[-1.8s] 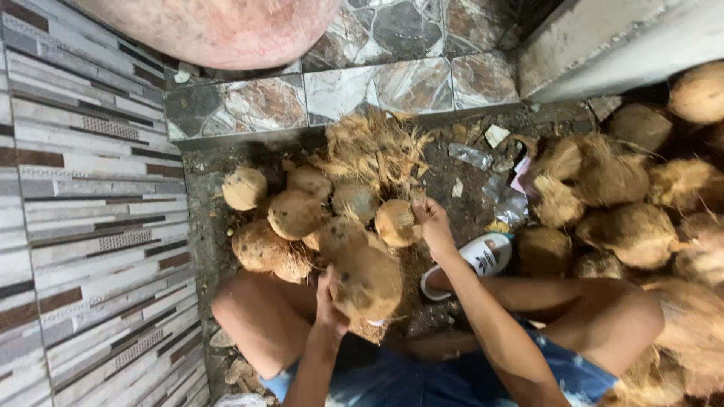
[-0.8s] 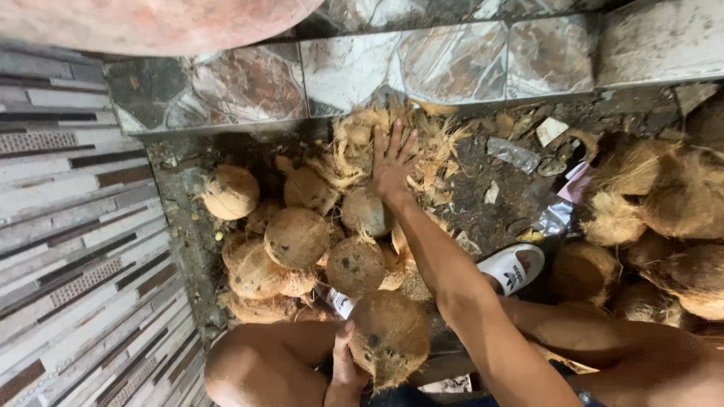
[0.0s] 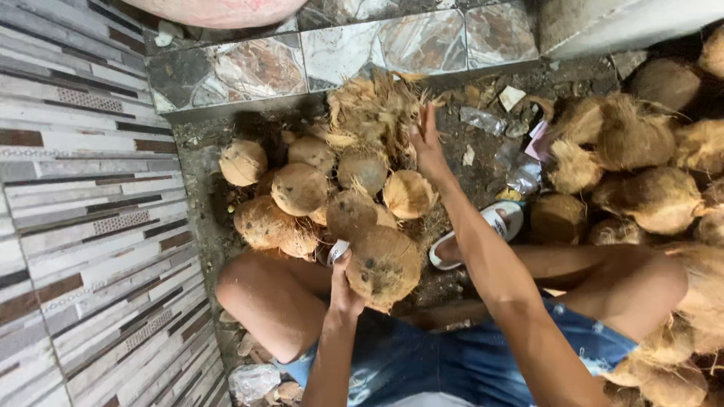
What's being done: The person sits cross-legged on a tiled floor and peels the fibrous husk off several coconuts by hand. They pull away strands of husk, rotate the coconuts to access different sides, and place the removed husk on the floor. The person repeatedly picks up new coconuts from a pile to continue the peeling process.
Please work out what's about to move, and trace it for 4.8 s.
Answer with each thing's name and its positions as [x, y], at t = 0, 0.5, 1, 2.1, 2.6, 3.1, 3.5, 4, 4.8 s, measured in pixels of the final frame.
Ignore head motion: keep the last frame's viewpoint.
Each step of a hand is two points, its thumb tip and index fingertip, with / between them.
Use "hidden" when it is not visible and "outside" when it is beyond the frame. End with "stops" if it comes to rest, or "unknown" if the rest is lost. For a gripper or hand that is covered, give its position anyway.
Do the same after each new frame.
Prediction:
round brown coconut with dark eyes: [384, 266] [406, 279] [430, 305] [443, 314] [431, 336] [421, 318] [418, 321] [422, 329] [422, 338]
heap of loose husk fibers: [376, 113] [394, 135] stops
left hand: [348, 249]/[369, 241] [373, 260]/[377, 243] [392, 281]/[399, 253] [377, 299]/[395, 275] [376, 294]/[412, 281] [368, 296]/[387, 271] [360, 281]/[384, 269] [369, 275]/[401, 271] [395, 292]/[426, 283]
right hand: [410, 130]/[432, 102] [441, 353]/[435, 249] [448, 394]/[460, 301] [509, 315]/[483, 312] [514, 337]/[474, 334] [490, 320]/[454, 297] [517, 321]/[467, 313] [479, 345]/[462, 352] [469, 323]/[437, 312]

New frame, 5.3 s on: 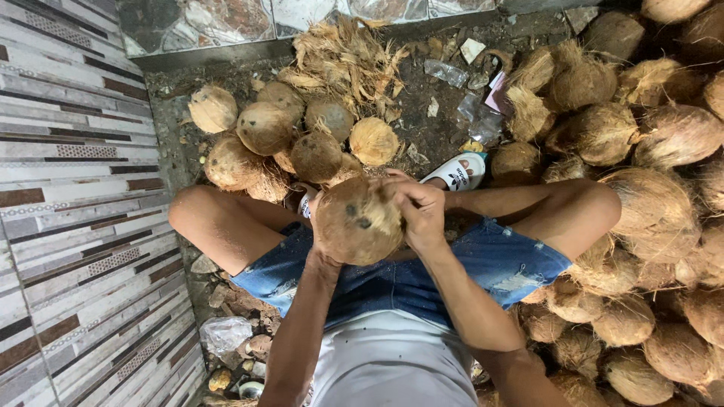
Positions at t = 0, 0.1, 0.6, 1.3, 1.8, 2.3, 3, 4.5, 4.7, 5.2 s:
round brown coconut with dark eyes: [358, 220] [361, 216] [359, 220] [359, 205] [363, 206] [356, 206] [378, 207] [345, 204] stops
tuft of coconut husk: hidden hidden hidden hidden hidden [412, 202] [438, 228] [397, 191] stops
left hand: [322, 183]/[366, 194] [322, 187]/[359, 197] [322, 192]/[358, 196] [335, 190]/[359, 179] [313, 193]/[332, 176] [309, 220]/[341, 161] [318, 191]/[371, 188] [322, 215]/[300, 196] [328, 217]/[306, 199] [325, 205]/[311, 186]
right hand: [391, 199]/[387, 209] [400, 189]/[393, 198] [403, 197]/[380, 190] [408, 178]/[396, 183] [424, 178]/[402, 181] [458, 208]/[393, 163] [406, 235]/[409, 184] [378, 202]/[378, 180] [387, 189]/[389, 196] [394, 172]/[399, 199]

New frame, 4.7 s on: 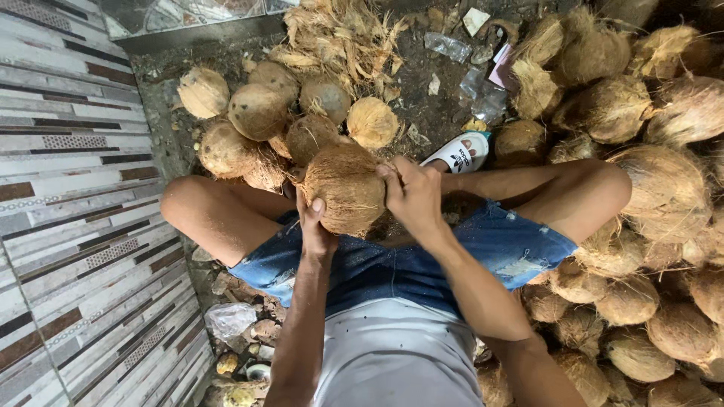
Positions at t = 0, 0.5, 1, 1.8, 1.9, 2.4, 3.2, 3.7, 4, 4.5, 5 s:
round brown coconut with dark eyes: [344, 189] [342, 189] [333, 183] [350, 179] [343, 176] [350, 180] [348, 181] [361, 192] [371, 176] [357, 183] [350, 176]
tuft of coconut husk: [390, 181] [390, 181] [388, 175] [402, 160] [402, 161] [399, 162] [407, 173] [422, 151] [426, 157] [423, 160] [402, 166]
left hand: [323, 206]/[300, 186] [319, 194]/[305, 173] [294, 193]/[314, 173] [305, 190]/[324, 166] [302, 184]/[325, 162] [305, 185]/[331, 166] [299, 180]/[333, 166] [313, 170]/[354, 169] [306, 172]/[355, 160] [346, 196]/[315, 167] [332, 191]/[319, 164]
right hand: [383, 175]/[385, 182] [389, 157]/[395, 185] [409, 158]/[404, 166] [429, 145]/[405, 155] [423, 147]/[399, 152] [438, 140]/[416, 176] [385, 224]/[399, 137] [418, 155]/[411, 196] [408, 162]/[402, 206] [430, 137]/[433, 184] [358, 193]/[367, 194]

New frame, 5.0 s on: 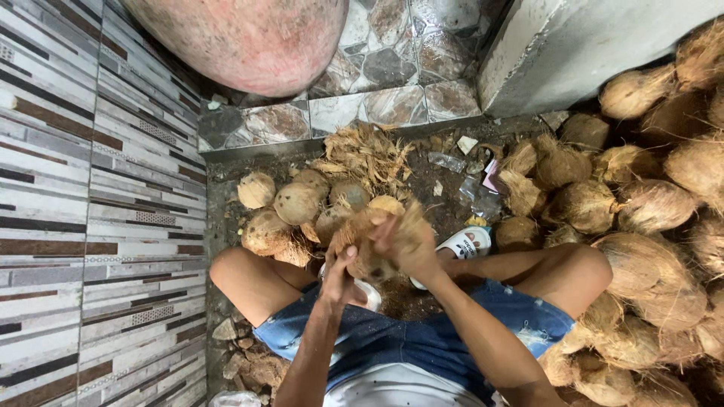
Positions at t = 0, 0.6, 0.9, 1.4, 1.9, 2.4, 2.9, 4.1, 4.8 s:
round brown coconut with dark eyes: [369, 245] [363, 270] [345, 264] [349, 277] [358, 291] [357, 294] [363, 300] [299, 252] [295, 273]
tuft of coconut husk: [407, 230] [494, 169] [404, 212] [382, 177] [361, 138] hidden hidden hidden hidden
left hand: [354, 253]/[345, 238] [335, 280]/[339, 250] [317, 279]/[327, 253] [323, 272]/[321, 267] [333, 274]/[335, 264] [332, 271]/[334, 265] [340, 279]/[335, 273] [282, 227]/[270, 245] [282, 249]/[271, 268]
right hand: [374, 249]/[381, 252] [488, 172]/[486, 200] [385, 225]/[392, 208] [367, 192]/[402, 155] [348, 147]/[361, 134] [319, 184]/[326, 153] [320, 184]/[324, 150] [281, 261]/[300, 219] [285, 278]/[297, 245]

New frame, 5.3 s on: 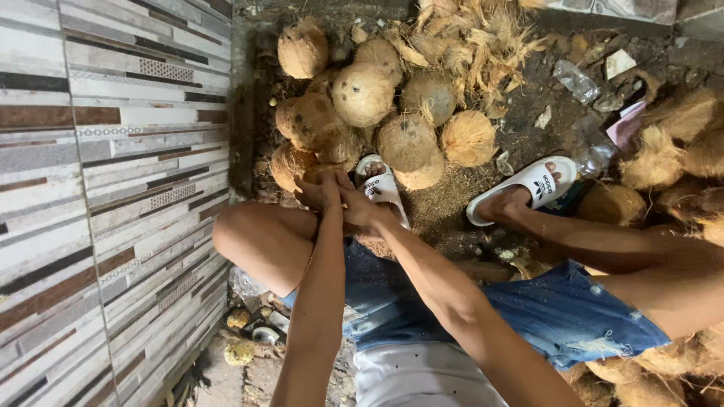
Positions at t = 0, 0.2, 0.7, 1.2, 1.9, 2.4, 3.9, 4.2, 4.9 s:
round brown coconut with dark eyes: [324, 181] [320, 179] [336, 170] [348, 142] stops
hairy brown coconut: outside outside outside outside outside outside outside outside [501, 318]
left hand: [317, 173]/[296, 179] [329, 171]/[301, 178] [345, 150]/[309, 153] [439, 133]/[417, 131] [606, 103]/[604, 104] [708, 130]/[680, 134] outside [627, 130]/[644, 138] [456, 279]/[497, 270]
right hand: [328, 215]/[322, 177] [326, 217]/[317, 175] [373, 190]/[367, 166] [598, 180]/[593, 143] [666, 135]/[674, 112] [709, 141]/outside outside outside outside/[560, 331]

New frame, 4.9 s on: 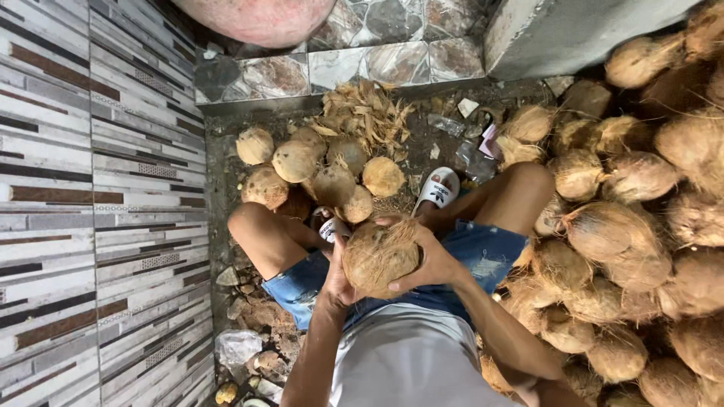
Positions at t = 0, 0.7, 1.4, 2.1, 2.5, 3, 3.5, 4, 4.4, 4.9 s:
hairy brown coconut: [380, 258] [369, 236] [353, 232] [362, 242] [363, 238] [365, 237] [360, 234] [364, 238] [364, 239] [366, 230]
left hand: [337, 232]/[382, 236] [305, 230]/[341, 208] [316, 223]/[342, 209] [331, 233]/[350, 223] [333, 225]/[354, 213] [330, 222]/[352, 210] [325, 222]/[353, 209] [331, 224]/[358, 212] [332, 221]/[358, 208] [341, 211]/[355, 201]
right hand: [387, 294]/[380, 228] [379, 234]/[378, 208] [377, 216]/[380, 189] [400, 200]/[394, 204] [385, 213]/[394, 197] [371, 223]/[397, 212] [368, 223]/[385, 212] [365, 209]/[393, 215] [361, 211]/[387, 228] [363, 216]/[376, 219]

